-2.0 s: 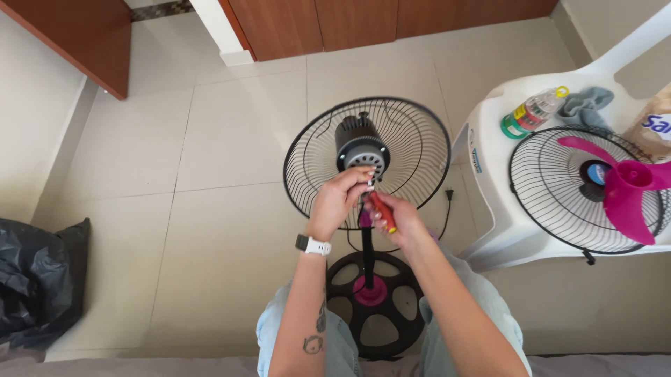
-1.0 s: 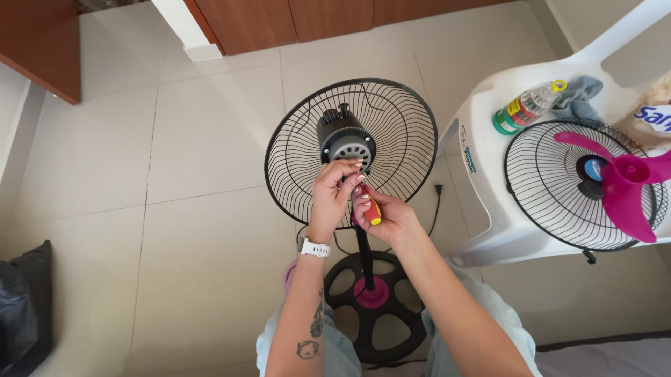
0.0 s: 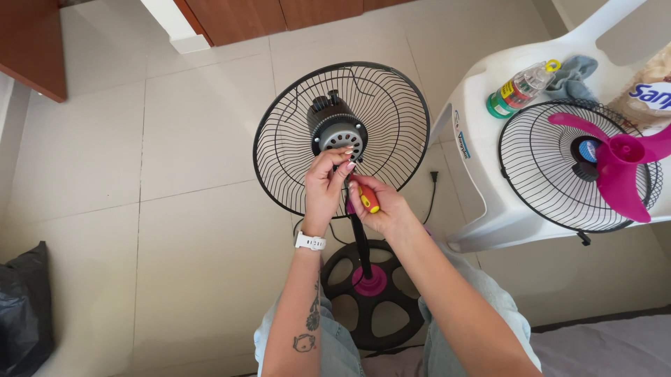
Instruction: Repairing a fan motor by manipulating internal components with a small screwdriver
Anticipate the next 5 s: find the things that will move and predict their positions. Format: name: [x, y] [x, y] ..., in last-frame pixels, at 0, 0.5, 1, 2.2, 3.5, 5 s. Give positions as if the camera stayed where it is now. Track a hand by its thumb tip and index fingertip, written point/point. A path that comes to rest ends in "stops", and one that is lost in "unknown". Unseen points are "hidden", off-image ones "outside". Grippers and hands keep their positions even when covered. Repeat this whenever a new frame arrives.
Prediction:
red and yellow screwdriver: [363, 192] [367, 190] [364, 196] [372, 193] [379, 191] [401, 167]
black pedestal fan with motor and rear grille: [341, 142] [343, 144] [345, 145] [344, 145] [350, 146] [353, 155]
left hand: [354, 161]/[353, 159] [360, 167]/[356, 163] [357, 166]/[357, 162] [360, 165]/[358, 164] [371, 172]/[365, 168] [370, 178]/[369, 179]
right hand: [355, 176]/[353, 180] [360, 176]/[359, 179] [353, 190]/[355, 183] [357, 182]/[357, 179] [371, 178]/[370, 178] [396, 169]/[398, 156]

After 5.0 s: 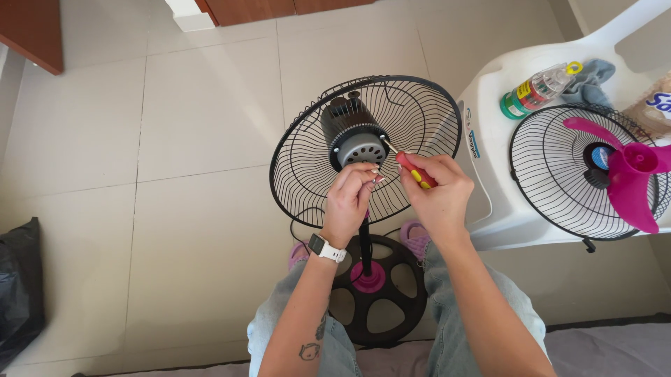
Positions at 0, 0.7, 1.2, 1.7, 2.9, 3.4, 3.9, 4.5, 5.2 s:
left hand: [378, 177]/[376, 178] [386, 180]/[384, 183] [385, 176]/[382, 177] [384, 177]/[380, 180] [405, 196]/[379, 179] [394, 184]/[380, 177] [382, 179]/[383, 180] stops
right hand: [405, 169]/[408, 156] [414, 158]/[410, 158] [410, 161]/[415, 154] [410, 165]/[422, 172] [424, 170]/[413, 169] [418, 165]/[430, 151] [422, 164]/[431, 157] [404, 171]/[430, 162] [421, 162]/[420, 181]

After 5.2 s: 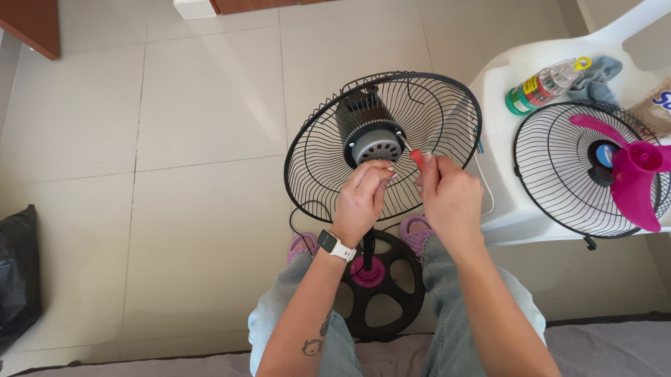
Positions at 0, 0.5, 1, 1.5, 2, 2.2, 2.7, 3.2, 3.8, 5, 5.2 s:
red and yellow screwdriver: [419, 160] [424, 161] [421, 164] [423, 162] [424, 163] [427, 158] [432, 171] [442, 187] [433, 191] [427, 184] [424, 183]
black pedestal fan with motor and rear grille: [376, 149] [376, 148] [377, 148] [377, 148] [378, 150] [379, 151] [389, 162] [398, 177] [392, 179] [385, 176] [386, 177]
left hand: [388, 174]/[391, 176] [387, 174]/[391, 175] [389, 174]/[392, 176] [388, 174]/[392, 175] [390, 177]/[395, 178] [390, 178]/[394, 179] [409, 191]/[404, 191] [418, 208]/[411, 208] [411, 207]/[406, 208] [417, 202]/[405, 215] [416, 204]/[405, 217]
right hand: [426, 155]/[424, 175] [423, 160]/[436, 147] [413, 167]/[422, 167] [418, 166]/[434, 145] [418, 171]/[433, 157] [430, 157]/[436, 152] [429, 179]/[438, 171] [435, 199]/[443, 191] [429, 197]/[439, 193] [429, 172]/[419, 187] [413, 192]/[422, 189]

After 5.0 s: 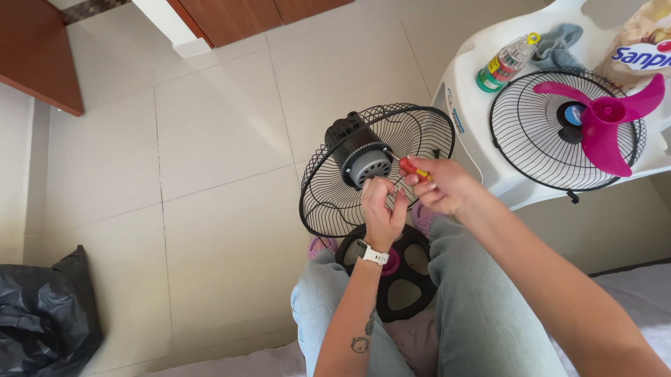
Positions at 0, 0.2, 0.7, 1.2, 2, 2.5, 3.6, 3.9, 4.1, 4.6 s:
red and yellow screwdriver: [411, 169] [408, 168] [405, 167] [397, 168] [422, 157] [427, 154] [366, 184] [367, 185] [364, 184] [371, 185]
left hand: [402, 185]/[393, 198] [401, 187]/[393, 200] [400, 192]/[393, 201] [397, 195]/[393, 203] [389, 199]/[383, 207] [325, 209]/[308, 167] stops
right hand: [412, 158]/[405, 172] [399, 178]/[408, 173] [400, 164]/[406, 179] [393, 166]/[403, 187] [411, 159]/[415, 148] [422, 153]/[428, 141] [369, 193]/[368, 183] [369, 194]/[370, 184] [369, 196]/[367, 185] [368, 188]/[380, 179]

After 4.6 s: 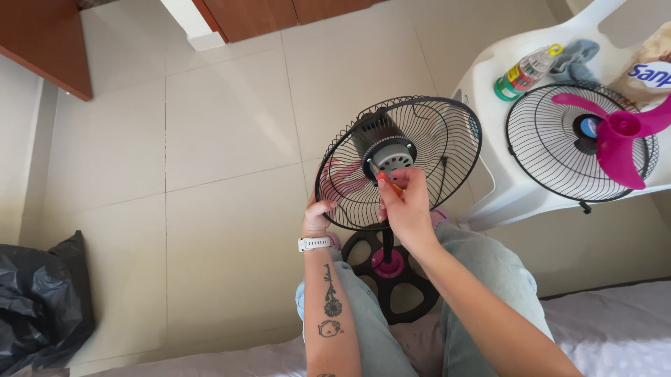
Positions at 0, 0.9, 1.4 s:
right hand: [383, 184]/[394, 176] [372, 194]/[391, 187] [384, 188]/[380, 191]

